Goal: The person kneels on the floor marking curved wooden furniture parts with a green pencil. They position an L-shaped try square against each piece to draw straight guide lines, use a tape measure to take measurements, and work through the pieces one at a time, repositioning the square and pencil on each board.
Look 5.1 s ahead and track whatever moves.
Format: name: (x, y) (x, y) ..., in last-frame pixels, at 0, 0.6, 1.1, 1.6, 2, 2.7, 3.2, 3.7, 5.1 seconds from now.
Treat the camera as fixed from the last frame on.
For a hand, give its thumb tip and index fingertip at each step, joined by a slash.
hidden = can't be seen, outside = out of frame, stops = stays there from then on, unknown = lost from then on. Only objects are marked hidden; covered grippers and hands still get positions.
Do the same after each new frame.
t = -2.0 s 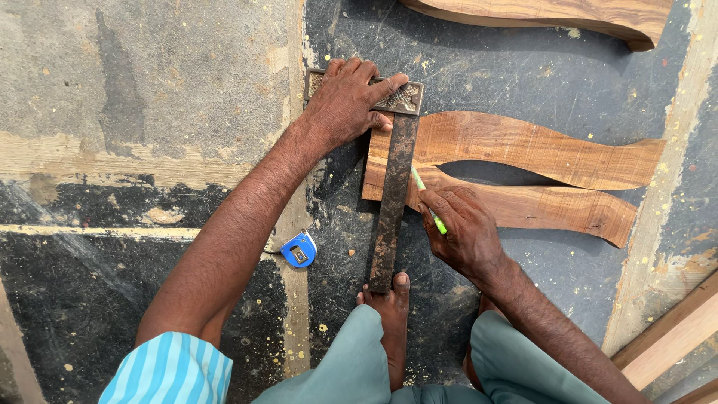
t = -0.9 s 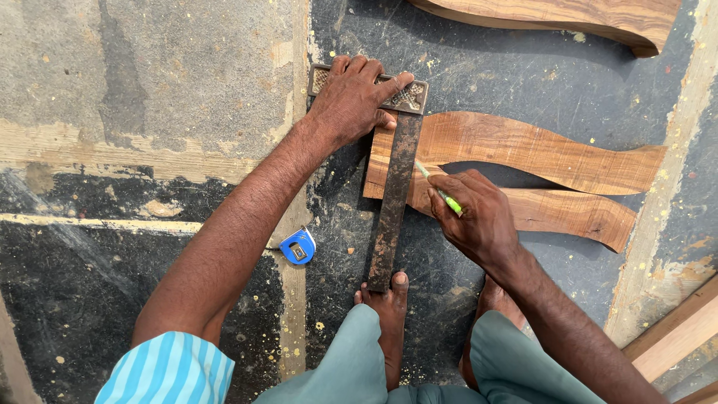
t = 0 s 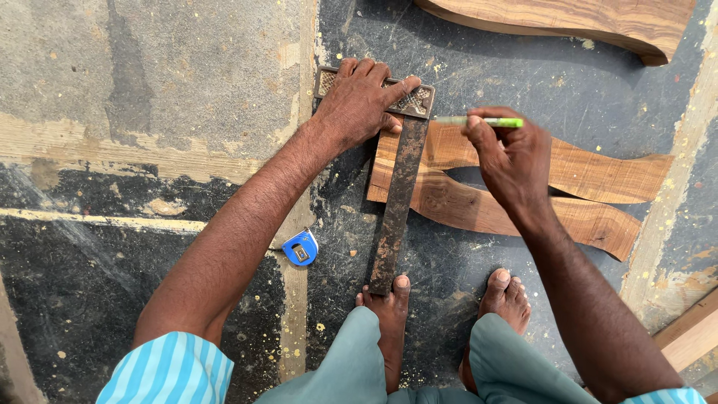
green pencil: (479, 121) (438, 170) (440, 168) (439, 169) (459, 149) (425, 118) (402, 150) (381, 182) (444, 64)
left hand: (400, 133)/(417, 81) (400, 126)/(416, 77) (402, 126)/(416, 76) (403, 125)/(416, 75) (404, 124)/(418, 74) (411, 114)/(427, 70) (410, 112)/(427, 68) (405, 125)/(419, 75) (401, 109)/(425, 70)
right hand: (478, 123)/(471, 130) (418, 176)/(417, 173) (417, 173)/(416, 172) (418, 173)/(415, 172) (442, 157)/(435, 168) (407, 137)/(414, 129) (405, 147)/(405, 143) (384, 188)/(379, 167) (437, 103)/(430, 74)

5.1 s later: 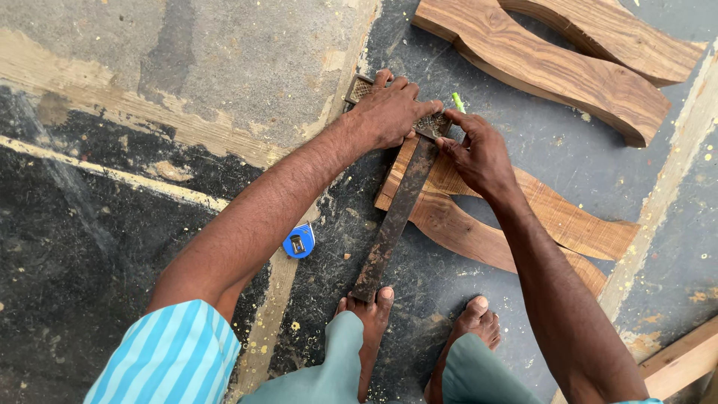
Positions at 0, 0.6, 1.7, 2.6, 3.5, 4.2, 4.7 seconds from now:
green pencil: (459, 105) (458, 99) (462, 100) (482, 142) (450, 108) (438, 116) (434, 118)
right hand: (446, 138)/(445, 111) (430, 149)/(445, 111) (429, 149)/(447, 112) (475, 144)/(468, 145) (433, 119)/(437, 120) (424, 124)/(430, 131) (423, 125)/(430, 135)

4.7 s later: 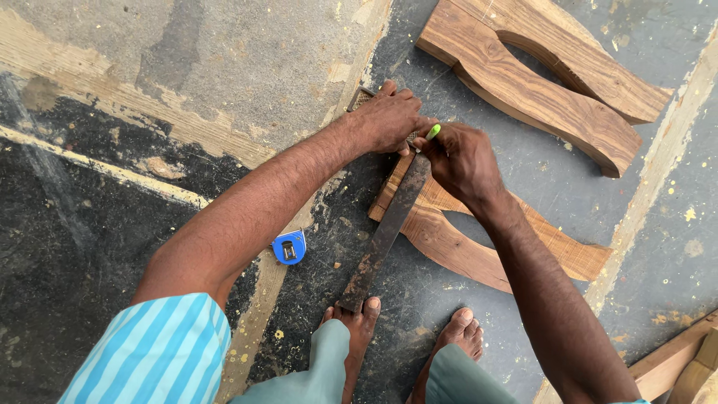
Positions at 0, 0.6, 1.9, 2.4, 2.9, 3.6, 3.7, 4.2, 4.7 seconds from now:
rusty metal try square: (401, 203) (278, 193) (226, 195) stops
green pencil: (430, 136) (561, 267) (533, 283) (538, 278) (571, 244) (581, 252) (580, 254) (581, 254) (611, 261)
curved brown wooden leg with pale edge: (471, 259) (471, 259) (456, 250) (456, 248) (488, 209) (485, 209) (483, 209) (484, 210) (509, 221)
curved orange-brown wooden leg: (530, 222) (530, 222) (512, 221) (511, 217) (537, 165) (524, 162) stops
left hand: (405, 160)/(436, 128) (254, 151)/(270, 114) (360, 209)/(363, 159) (363, 214)/(362, 154) (380, 178)/(379, 112) (373, 156)/(368, 127) (368, 158)/(365, 127) (373, 168)/(370, 127) (391, 193)/(396, 163)
right hand: (419, 142)/(424, 152) (546, 271)/(535, 272) (501, 278)/(544, 249) (512, 290)/(544, 259) (540, 259)/(577, 226) (554, 266)/(583, 232) (553, 266)/(582, 233) (552, 268)/(583, 238) (571, 257)/(610, 245)

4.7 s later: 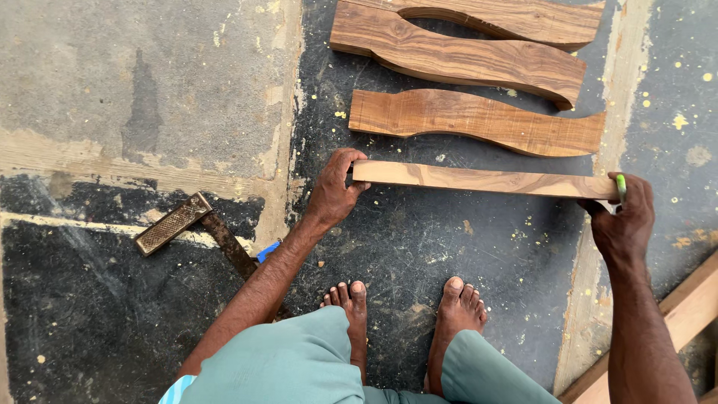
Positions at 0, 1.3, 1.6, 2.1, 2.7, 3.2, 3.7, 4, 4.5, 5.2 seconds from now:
rusty metal try square: (213, 228) (166, 217) (303, 192) (437, 214) (434, 220) (433, 220) (433, 219) (436, 220) (436, 220) (452, 222)
green pencil: (620, 191) (521, 177) (494, 168) (501, 187) (502, 175) (499, 170) (485, 164) (484, 161) (492, 169) (522, 175)
curved brown wooden leg with pale edge: (482, 180) (429, 185) (413, 182) (408, 201) (339, 194) (353, 194) stops
left hand: (368, 185)/(362, 156) (125, 207)/(100, 186) (235, 143)/(214, 104) (415, 169)/(426, 125) (414, 185)/(448, 141) (412, 186)/(446, 141) (407, 186)/(445, 141) (407, 186)/(448, 142) (405, 187)/(445, 144) (428, 196)/(454, 146)
right hand: (577, 199)/(614, 175) (516, 189)/(518, 172) (488, 175)/(492, 154) (494, 192)/(500, 167) (476, 181)/(474, 175) (477, 178)/(473, 174) (467, 173)/(466, 174) (467, 173)/(465, 177) (471, 169)/(471, 163) (497, 183)/(492, 181)

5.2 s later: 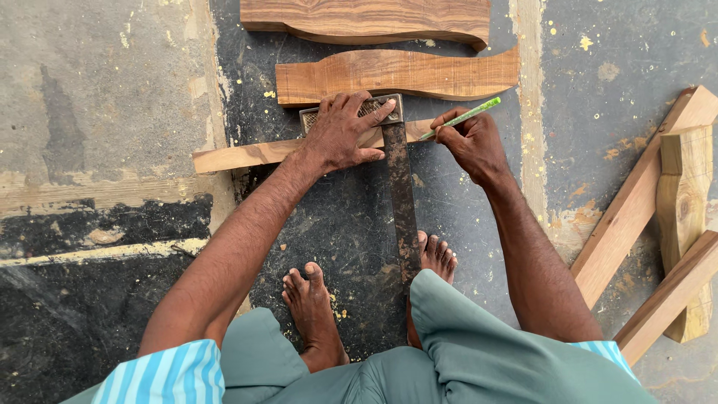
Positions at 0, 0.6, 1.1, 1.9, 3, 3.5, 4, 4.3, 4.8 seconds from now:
rusty metal try square: (399, 171) (407, 169) (404, 171) (405, 170) (307, 150) (246, 178) (260, 174) (279, 170) (287, 174)
green pencil: (460, 118) (455, 119) (455, 121) (450, 158) (336, 55) (282, 69) (124, 63) (117, 131) (129, 175)
curved brown wooden leg with pale edge: (294, 150) (294, 150) (294, 150) (294, 150) (294, 150) (294, 150) (294, 150) (294, 150) (341, 132)
left hand: (381, 161)/(394, 107) (378, 154)/(402, 105) (376, 160)/(398, 108) (377, 161)/(400, 109) (267, 39)/(295, 33) (259, 51)/(269, 50) (62, 14)/(97, 32) (103, 146)/(114, 129) (137, 155)/(154, 144)
right hand: (440, 131)/(435, 131) (433, 130)/(430, 135) (433, 132)/(429, 135) (432, 150)/(429, 143) (320, 84)/(317, 49) (276, 73)/(256, 52) (278, 136)/(239, 78) (294, 142)/(272, 84) (301, 157)/(273, 97)

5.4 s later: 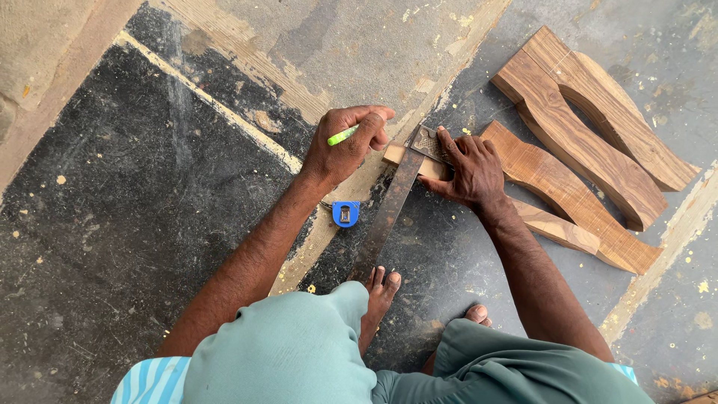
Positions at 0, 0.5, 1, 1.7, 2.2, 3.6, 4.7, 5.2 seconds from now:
rusty metal try square: (397, 189) (398, 190) (396, 190) (403, 162) (403, 163) (416, 186) (400, 187) (401, 190)
green pencil: (351, 132) (378, 149) (387, 151) (406, 185) (409, 194) (399, 165) (386, 153) (355, 167)
left hand: (378, 118)/(385, 127) (393, 140)/(389, 135) (402, 147)/(400, 139) (415, 184)/(413, 170) (415, 192)/(409, 184) (412, 172)/(401, 147) (395, 151)/(390, 158) (369, 165)/(362, 185)
right hand: (420, 186)/(440, 128) (420, 188)/(441, 129) (418, 187)/(439, 128) (413, 190)/(435, 131) (410, 189)/(433, 132) (434, 178)/(455, 123) (422, 182)/(442, 125) (426, 184)/(444, 131)

